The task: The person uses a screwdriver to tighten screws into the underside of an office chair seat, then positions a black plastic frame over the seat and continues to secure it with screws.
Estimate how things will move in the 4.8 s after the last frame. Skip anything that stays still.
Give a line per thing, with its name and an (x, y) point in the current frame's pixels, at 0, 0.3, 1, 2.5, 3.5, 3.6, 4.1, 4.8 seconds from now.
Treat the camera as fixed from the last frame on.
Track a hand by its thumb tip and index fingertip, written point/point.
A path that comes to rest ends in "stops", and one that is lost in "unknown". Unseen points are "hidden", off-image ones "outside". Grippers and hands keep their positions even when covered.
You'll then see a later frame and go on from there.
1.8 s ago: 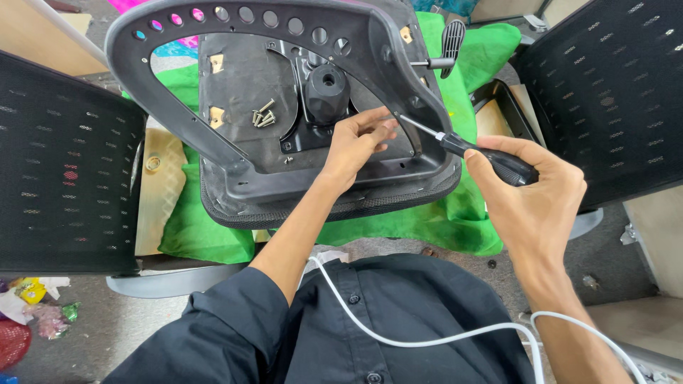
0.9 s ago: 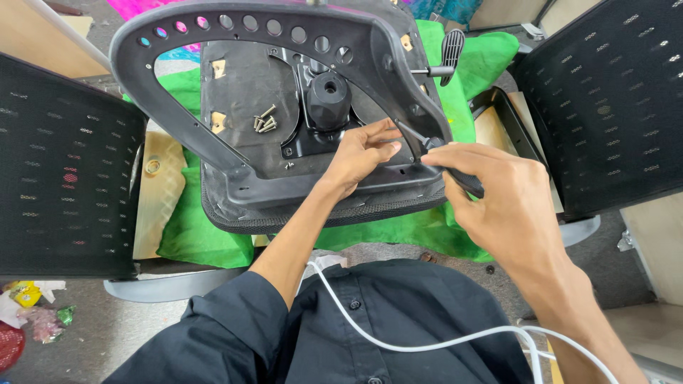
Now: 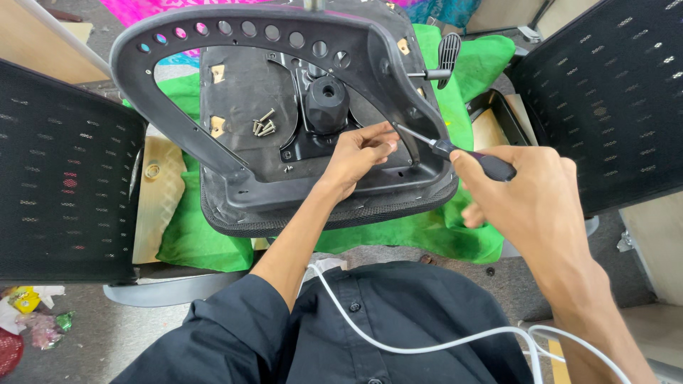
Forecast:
left hand: (391, 146)/(390, 126) (390, 146)/(390, 126) (390, 146)/(389, 124) (388, 148)/(388, 125) (388, 148)/(389, 124) (388, 148)/(389, 124) (389, 148)/(388, 125) (381, 117)/(389, 124)
right hand: (457, 157)/(466, 166) (452, 167)/(467, 142) (458, 131)/(464, 135) (443, 179)/(450, 146) (440, 180)/(437, 149) (434, 175)/(447, 138) (443, 161)/(455, 143) (439, 148)/(454, 152)

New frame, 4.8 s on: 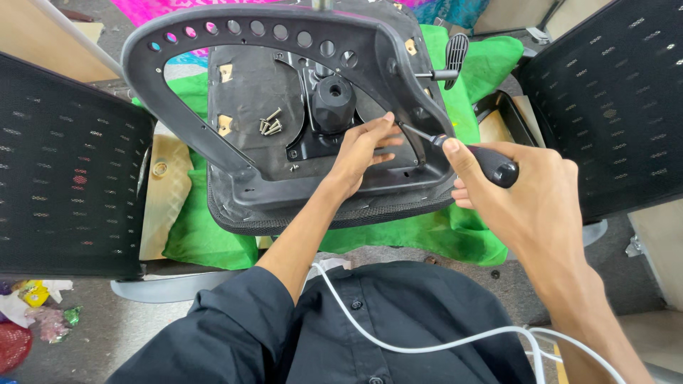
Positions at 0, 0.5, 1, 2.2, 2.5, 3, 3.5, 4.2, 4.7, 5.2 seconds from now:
black-handled screwdriver: (462, 153) (455, 162) (460, 153) (454, 164) (465, 151) (464, 155) (472, 148) (463, 157) (469, 153) (475, 150)
right hand: (447, 149)/(461, 153) (444, 181)/(444, 147) (447, 157)/(465, 145) (443, 180)/(440, 148) (448, 154)/(468, 134) (457, 173)/(461, 145) (459, 145)/(478, 136) (445, 172)/(459, 143) (461, 162)/(472, 137) (461, 152)/(481, 135)

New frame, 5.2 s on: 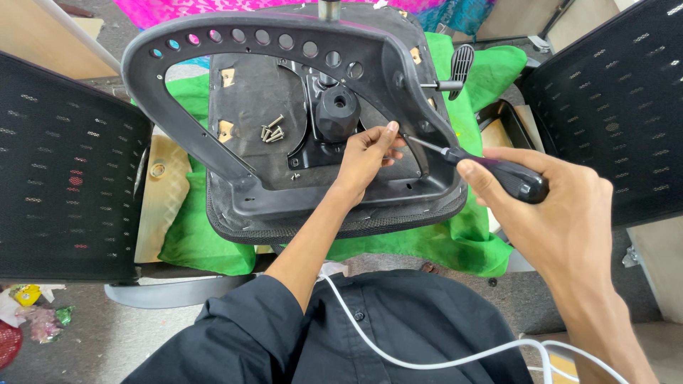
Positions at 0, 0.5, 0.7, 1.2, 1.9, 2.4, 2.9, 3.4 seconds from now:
black-handled screwdriver: (480, 167) (470, 177) (476, 172) (479, 170) (478, 173) (476, 174) stops
right hand: (466, 169)/(486, 152) (455, 193)/(457, 162) (457, 177)/(479, 156) (471, 181)/(480, 155) (474, 179)/(481, 158) (469, 174)/(483, 158) (478, 191)/(483, 158) (456, 192)/(477, 161)

